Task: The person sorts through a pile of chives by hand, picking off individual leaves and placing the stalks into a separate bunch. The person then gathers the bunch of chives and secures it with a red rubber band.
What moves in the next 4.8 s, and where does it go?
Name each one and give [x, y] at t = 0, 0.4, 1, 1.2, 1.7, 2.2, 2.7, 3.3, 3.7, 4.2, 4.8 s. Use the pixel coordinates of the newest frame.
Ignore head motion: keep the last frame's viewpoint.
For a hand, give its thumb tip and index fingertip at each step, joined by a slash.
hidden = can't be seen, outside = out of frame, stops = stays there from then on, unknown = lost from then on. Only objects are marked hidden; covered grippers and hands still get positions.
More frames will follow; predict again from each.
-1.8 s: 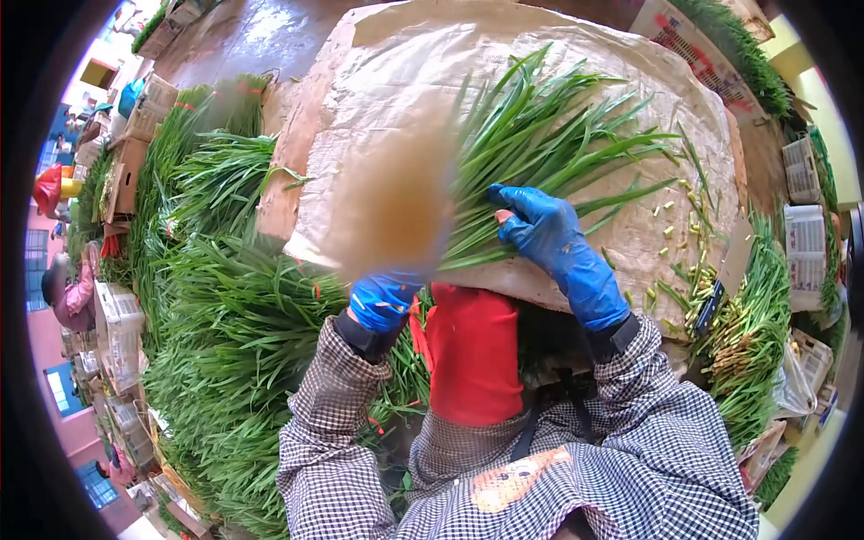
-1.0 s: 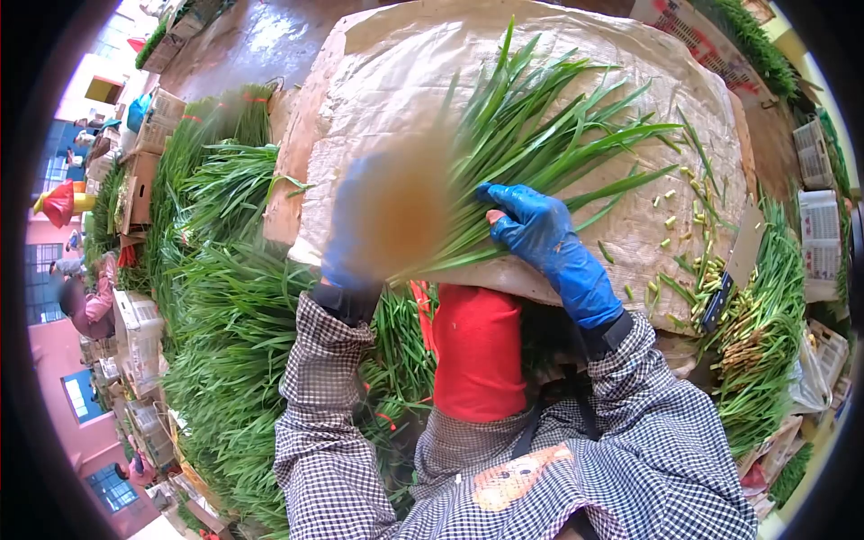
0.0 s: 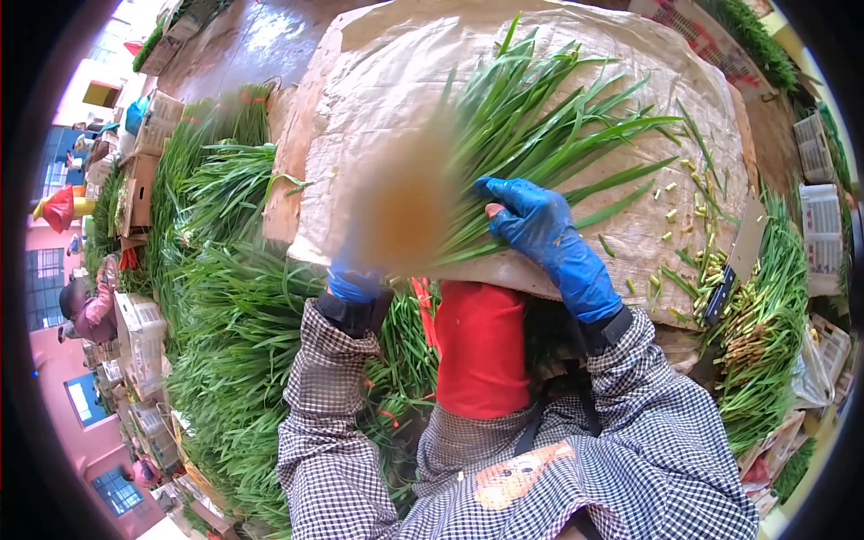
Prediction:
bunch of green chives: [516, 142] [498, 142] [480, 155] [480, 155] [515, 149] [504, 150] [504, 146] [517, 153] [531, 150] [540, 142] [486, 163]
left hand: [404, 188]/[407, 184] [394, 170]/[408, 167] [247, 285]/[262, 261] [388, 348]/[377, 311] [413, 207]/[413, 189] [449, 207]/[429, 165] [439, 225]/[440, 192] [454, 228]/[456, 204] [466, 233]/[461, 213] [442, 215]/[440, 204] [383, 359]/[370, 327]
right hand: [493, 209]/[485, 185] [484, 202]/[475, 170] [453, 206]/[430, 172] [522, 164]/[499, 136] [550, 173]/[536, 152] [539, 179]/[522, 160] [507, 200]/[491, 176] [504, 231]/[487, 212] [514, 237]/[499, 220] [491, 225]/[476, 200] [484, 234]/[469, 212]

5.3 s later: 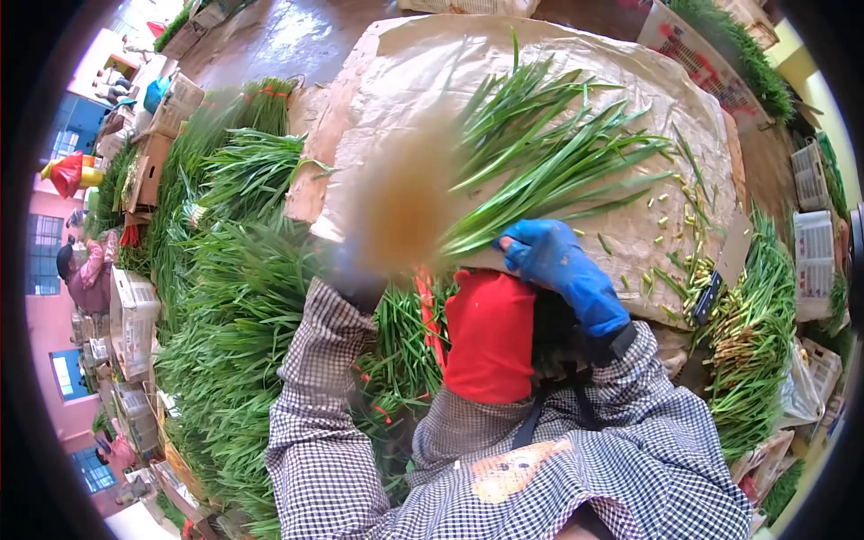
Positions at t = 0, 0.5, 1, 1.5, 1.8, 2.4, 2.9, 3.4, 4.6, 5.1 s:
bunch of green chives: [527, 155] [514, 136] [492, 145] [521, 144] [536, 133] [499, 109] stops
left hand: [442, 198]/[410, 148] [417, 195]/[419, 139] [339, 186]/[348, 171] [445, 205]/[454, 184] [446, 202]/[448, 193] [646, 374]/[668, 363] outside/[730, 536] outside/[736, 524] [579, 85]/[579, 77] [618, 97]/[615, 91]
right hand: [504, 242]/[506, 247] [485, 227]/[470, 201] [527, 241]/[509, 225] [553, 265]/[541, 247] [597, 284]/[587, 268] [668, 367]/[667, 352] [671, 398]/[671, 383] [674, 407]/[676, 395] [670, 356]/[664, 353] [664, 361]/[658, 358]

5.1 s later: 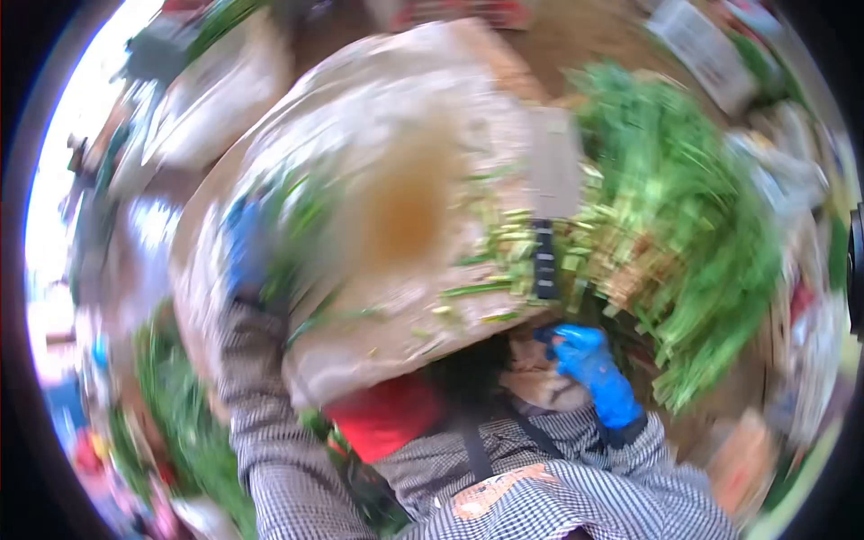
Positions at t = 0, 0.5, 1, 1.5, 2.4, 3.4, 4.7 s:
bunch of green chives: hidden hidden hidden hidden [729, 362] [724, 361] [718, 376]
left hand: [262, 203]/[267, 190] [233, 226]/[208, 182] [691, 400]/[710, 370] [704, 370]/[715, 354] [700, 430]/[723, 414] [679, 399]/[688, 374] [685, 422]/[689, 406]
right hand: [555, 342]/[547, 342] [624, 383]/[615, 374] [714, 420]/[700, 427] [694, 418]/[679, 415] [695, 393]/[687, 391] [692, 397]/[687, 394] [689, 402]/[687, 395]

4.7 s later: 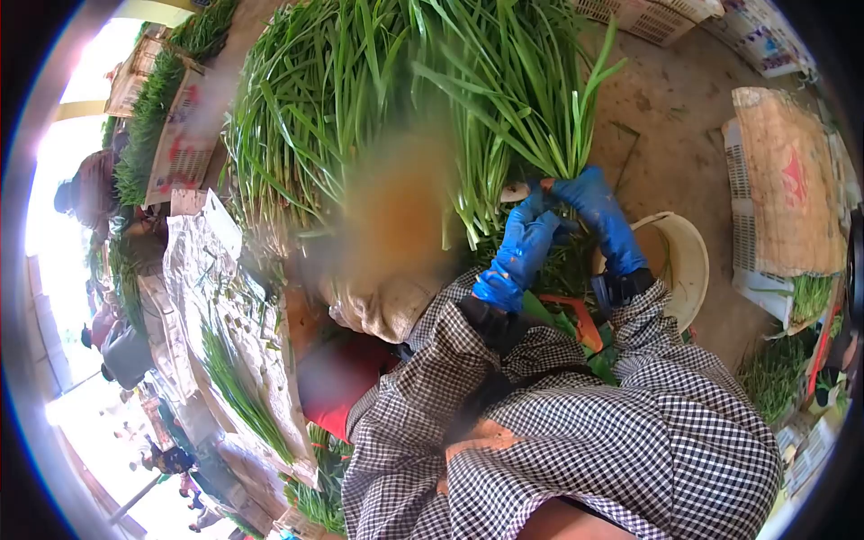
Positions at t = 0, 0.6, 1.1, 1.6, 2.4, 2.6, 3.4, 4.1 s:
bunch of green chives: [547, 121] [541, 107] [730, 68] [172, 244] [239, 442] [248, 456] [291, 479] [361, 478]
left hand: [553, 217]/[551, 189] [510, 197]/[521, 177] [519, 203]/[524, 180] [221, 290]/[234, 267] [203, 450]/[201, 420] [208, 457]/[205, 436] [266, 495]/[260, 481] [346, 494]/[345, 487]
right hand: [542, 187]/[548, 177] [555, 178]/[556, 175] [702, 124]/[692, 114] [223, 341]/[226, 299] [309, 443]/[314, 435] [281, 440]/[304, 432] [306, 442]/[294, 424] [312, 413]/[310, 402]

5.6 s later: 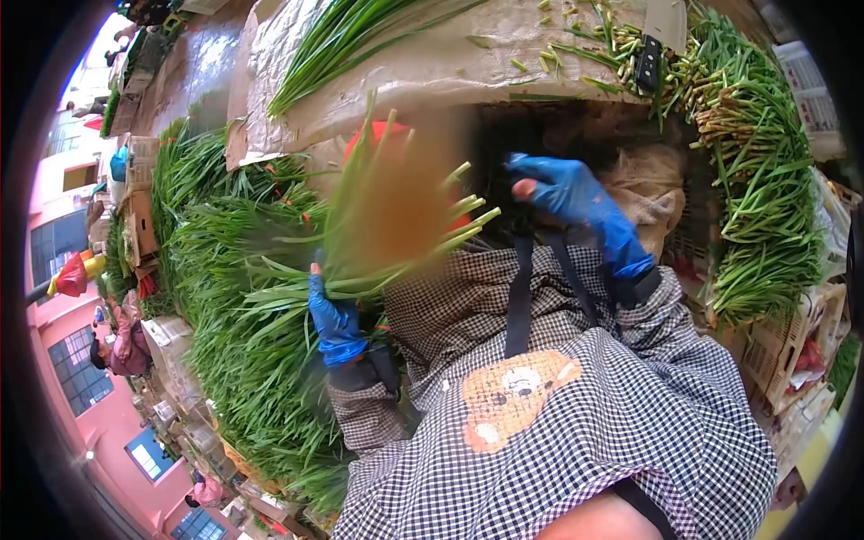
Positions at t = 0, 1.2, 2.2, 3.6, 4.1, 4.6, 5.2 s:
bunch of green chives: [358, 250] [351, 244] [347, 264] [523, 46] [527, 68] [528, 74] [525, 86]
left hand: [314, 268]/[322, 249] [315, 269]/[324, 249] [300, 272]/[301, 251] [573, 173]/[573, 156] [560, 138]/[579, 135] [553, 152]/[570, 144] [521, 156]/[552, 158]
right hand: [518, 182]/[517, 169] [432, 189]/[422, 179] [483, 178]/[491, 191] [533, 53]/[533, 70] [533, 258]/[551, 265] [573, 176]/[581, 195] [561, 149]/[576, 175]

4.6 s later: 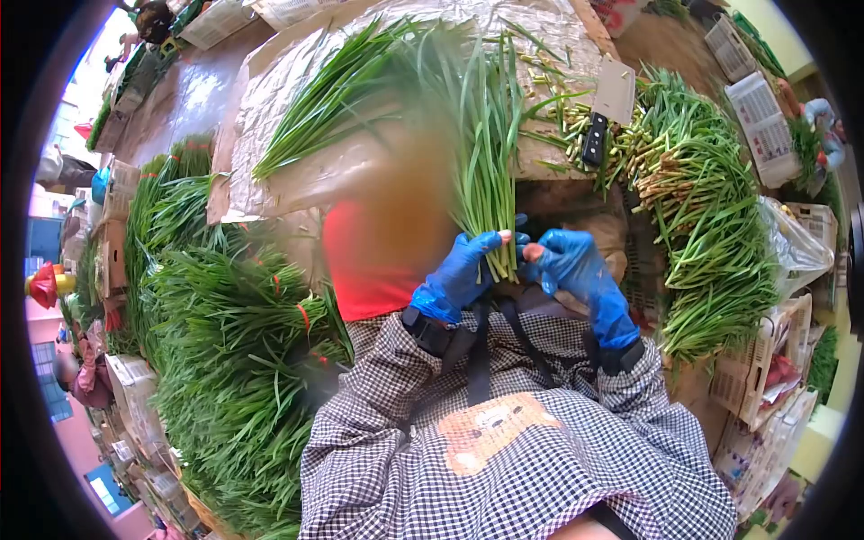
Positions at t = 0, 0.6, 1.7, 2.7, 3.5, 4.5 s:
bunch of green chives: [486, 162] [483, 171] [475, 168] [477, 165] [495, 134] [485, 139]
left hand: [505, 232]/[520, 223] [477, 236]/[504, 235] [476, 239]/[500, 240] [453, 211]/[489, 209] [501, 237]/[482, 206] [505, 223]/[507, 219]
right hand: [522, 252]/[529, 267] [512, 228]/[525, 249] [478, 208]/[490, 219] [521, 253]/[529, 270] [470, 239]/[487, 198] [506, 196]/[519, 205]

